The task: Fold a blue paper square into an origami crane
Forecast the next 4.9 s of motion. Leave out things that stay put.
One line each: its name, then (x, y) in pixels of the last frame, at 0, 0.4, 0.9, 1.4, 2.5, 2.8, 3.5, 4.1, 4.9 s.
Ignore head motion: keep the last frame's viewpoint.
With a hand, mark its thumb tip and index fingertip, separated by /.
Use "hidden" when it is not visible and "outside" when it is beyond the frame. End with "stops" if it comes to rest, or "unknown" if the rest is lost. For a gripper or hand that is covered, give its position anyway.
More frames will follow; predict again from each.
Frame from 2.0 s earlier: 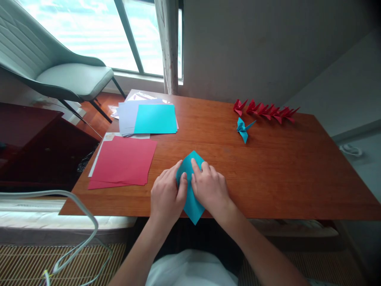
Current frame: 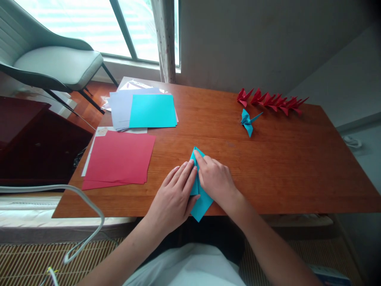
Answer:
right hand: (200, 166)/(195, 151) (201, 167)/(194, 151) (200, 167)/(194, 151) (199, 166)/(195, 149) (200, 164)/(195, 148) (196, 161)/(194, 147) (194, 148)/(195, 138) (191, 152)/(195, 132) (191, 146)/(192, 127)

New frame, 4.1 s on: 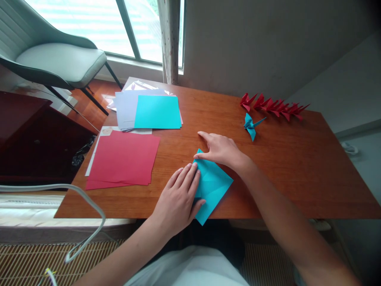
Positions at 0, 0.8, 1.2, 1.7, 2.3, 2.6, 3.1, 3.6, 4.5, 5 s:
left hand: (206, 200)/(202, 173) (209, 203)/(202, 172) (210, 203)/(202, 172) (211, 204)/(201, 177) (210, 205)/(202, 178) (209, 204)/(203, 179) (210, 205)/(202, 178) (210, 205)/(202, 178) (209, 205)/(202, 178) (200, 193)/(202, 175)
right hand: (195, 154)/(199, 134) (196, 148)/(196, 129) (195, 156)/(193, 133) (194, 156)/(193, 132) (190, 166)/(194, 135) (190, 168)/(195, 135) (194, 158)/(193, 137) (195, 141)/(193, 126) (196, 153)/(187, 135) (199, 135)/(196, 133)

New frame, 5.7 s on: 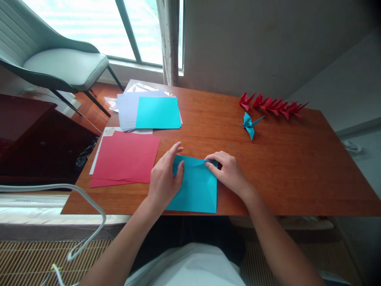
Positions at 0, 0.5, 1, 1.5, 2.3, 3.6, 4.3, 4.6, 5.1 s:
folded blue paper square: (193, 185) (198, 176) (198, 177) (191, 180) (196, 183) (192, 186) (192, 185) (195, 186) (196, 186)
left hand: (183, 162)/(180, 144) (188, 174)/(193, 162) (193, 171)/(192, 153) (191, 168)/(190, 152) (190, 166)/(191, 149) (190, 166)/(190, 149) (188, 167)/(190, 150) (196, 185)/(200, 167) (196, 184)/(199, 165)
right hand: (206, 163)/(205, 163) (211, 164)/(214, 166) (212, 167)/(211, 169) (207, 178)/(193, 168) (216, 175)/(207, 165) (205, 187)/(195, 182) stops

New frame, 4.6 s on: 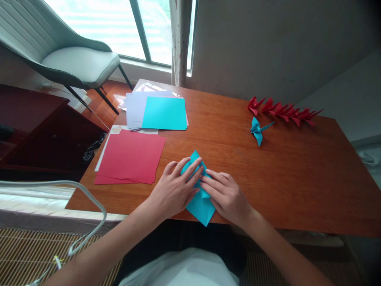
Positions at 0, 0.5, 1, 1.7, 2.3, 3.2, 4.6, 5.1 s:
right hand: (209, 192)/(199, 185) (210, 192)/(200, 184) (209, 192)/(199, 185) (209, 192)/(198, 185) (208, 164)/(204, 159) (199, 149)/(201, 152) (198, 149)/(203, 154) (201, 151)/(204, 155)

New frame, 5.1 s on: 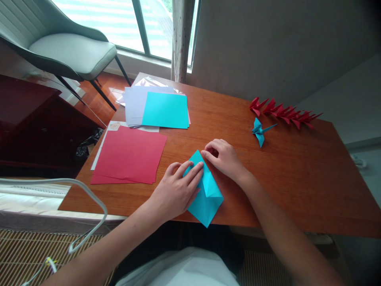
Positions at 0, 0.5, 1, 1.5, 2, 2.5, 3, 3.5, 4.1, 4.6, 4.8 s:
right hand: (203, 151)/(207, 155) (207, 166)/(210, 165) (206, 162)/(210, 162) (200, 149)/(204, 152) (203, 151)/(207, 153) (203, 160)/(209, 157) (199, 144)/(203, 145) (203, 164)/(207, 154) (206, 168)/(210, 158) (198, 149)/(205, 147) (197, 145)/(205, 147)

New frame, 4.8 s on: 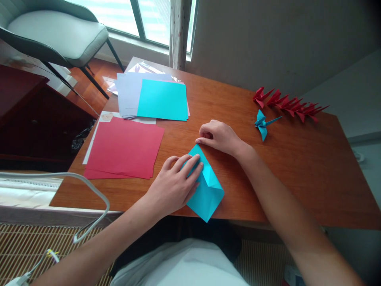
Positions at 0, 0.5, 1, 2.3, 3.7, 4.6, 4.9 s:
folded blue paper square: (204, 184) (203, 184) (203, 184) (199, 183) (201, 189) (205, 192) (205, 192)
left hand: (198, 181)/(203, 167) (198, 181)/(204, 166) (198, 181)/(204, 166) (191, 175)/(196, 159) (187, 189)/(199, 168) (190, 197)/(203, 179) (194, 200)/(205, 179)
right hand: (196, 139)/(204, 140) (205, 160)/(209, 153) (204, 156)/(208, 150) (205, 175)/(198, 167) (200, 172)/(196, 155) (206, 173)/(199, 159) (207, 173)/(200, 159)

